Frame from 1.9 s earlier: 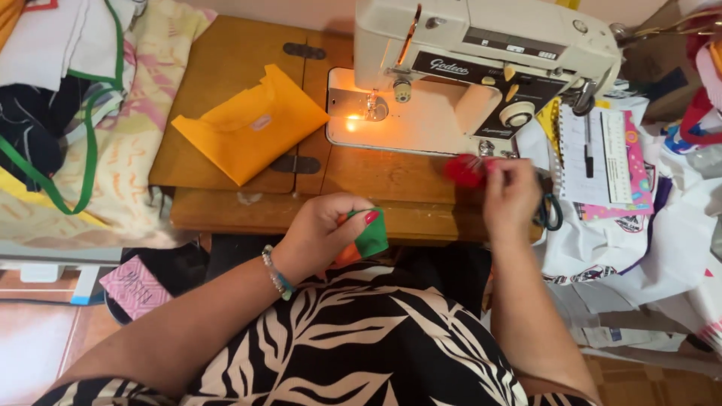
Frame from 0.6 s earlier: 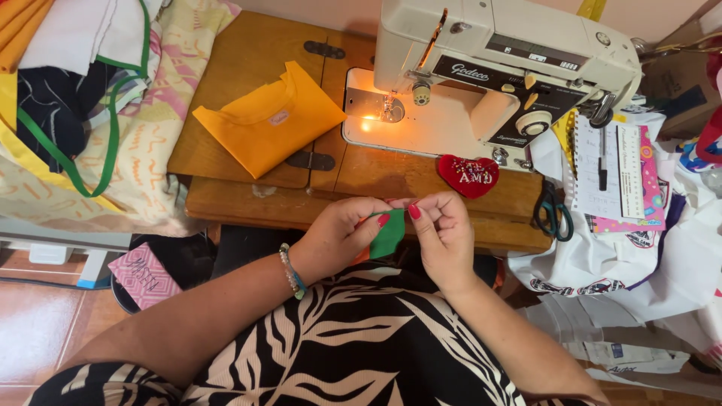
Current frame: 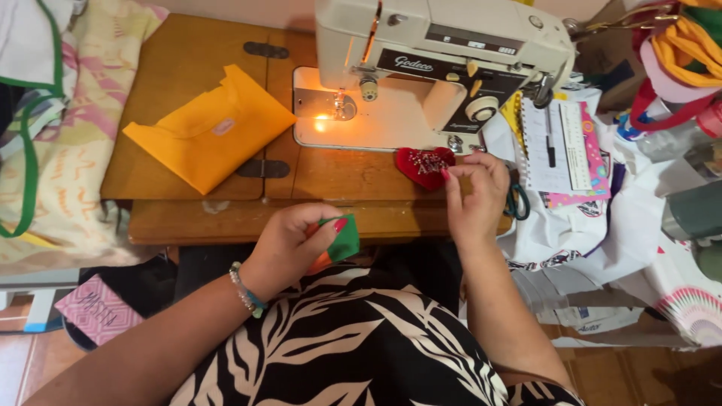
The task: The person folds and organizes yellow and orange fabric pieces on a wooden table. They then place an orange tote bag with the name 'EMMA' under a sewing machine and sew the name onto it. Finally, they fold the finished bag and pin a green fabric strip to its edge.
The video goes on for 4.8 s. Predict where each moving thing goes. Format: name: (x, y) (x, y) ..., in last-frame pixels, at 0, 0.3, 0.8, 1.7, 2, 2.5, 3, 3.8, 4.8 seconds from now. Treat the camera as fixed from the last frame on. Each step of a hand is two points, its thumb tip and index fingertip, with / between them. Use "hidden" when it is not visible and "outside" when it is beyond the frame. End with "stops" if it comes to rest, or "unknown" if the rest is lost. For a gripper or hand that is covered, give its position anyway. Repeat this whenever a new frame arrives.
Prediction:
red heart-shaped pincushion: (424, 166) (422, 162) (410, 159) (426, 164) stops
right hand: (446, 172)/(451, 175) (436, 182)/(442, 177) (414, 160)/(412, 153) (385, 193)/(386, 190) (362, 211)/(359, 206) (359, 210)/(358, 204) (357, 209)/(354, 203) (369, 205)/(375, 199) (370, 212)/(369, 201)

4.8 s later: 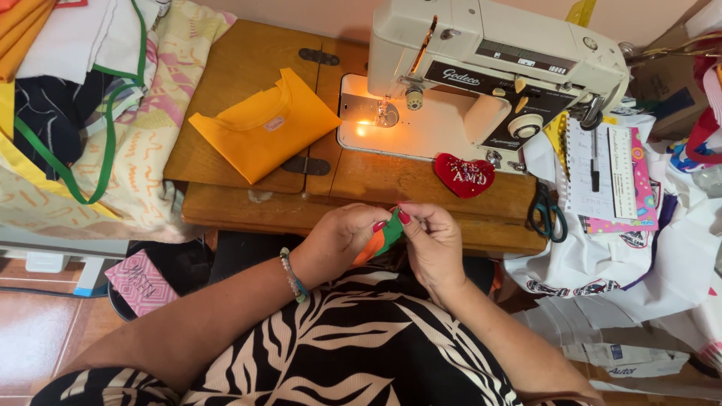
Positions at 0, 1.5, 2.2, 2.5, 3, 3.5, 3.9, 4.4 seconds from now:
left hand: (378, 221)/(396, 217) (369, 225)/(374, 196) (366, 220)/(371, 211) (366, 225)/(373, 217) (377, 234)/(383, 230) (372, 228)/(377, 225) (372, 230)/(376, 225) (367, 223)/(370, 215)
right hand: (405, 214)/(405, 204) (432, 217)/(434, 213) (428, 215)/(429, 211) (427, 214)/(426, 209) (421, 208)/(415, 202) (477, 180)/(486, 177) (476, 175)/(481, 173) (495, 167)/(495, 170)

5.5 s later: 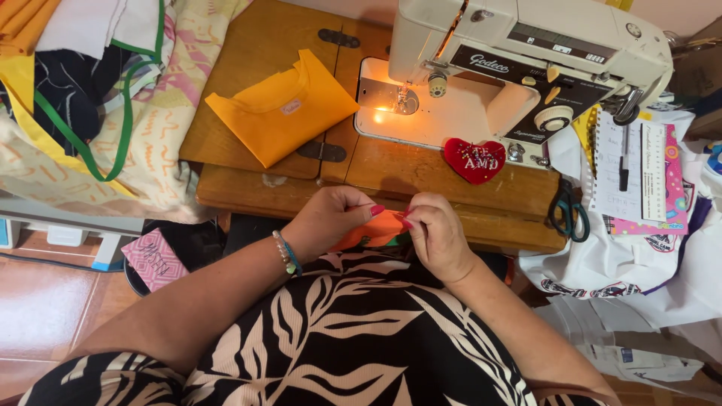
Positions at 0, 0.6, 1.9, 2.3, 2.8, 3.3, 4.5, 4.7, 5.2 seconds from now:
orange fabric piece with green trim: (378, 230) (376, 232) (393, 248) (393, 238) (392, 239) (396, 237) (398, 242) stops
left hand: (375, 210)/(377, 211) (375, 211)/(378, 210) (389, 228)/(399, 235) (379, 221)/(392, 201) (378, 212)/(386, 207) (379, 215)/(384, 208) (393, 216)/(396, 219) (393, 217)/(395, 221) (392, 222)/(395, 226)
right hand: (409, 219)/(410, 215) (396, 218)/(397, 216) (403, 238)/(404, 230) (412, 230)/(413, 221) (414, 229)/(414, 220) (419, 219)/(419, 215) (402, 224)/(408, 221) (400, 226)/(406, 224) (399, 232)/(404, 228)

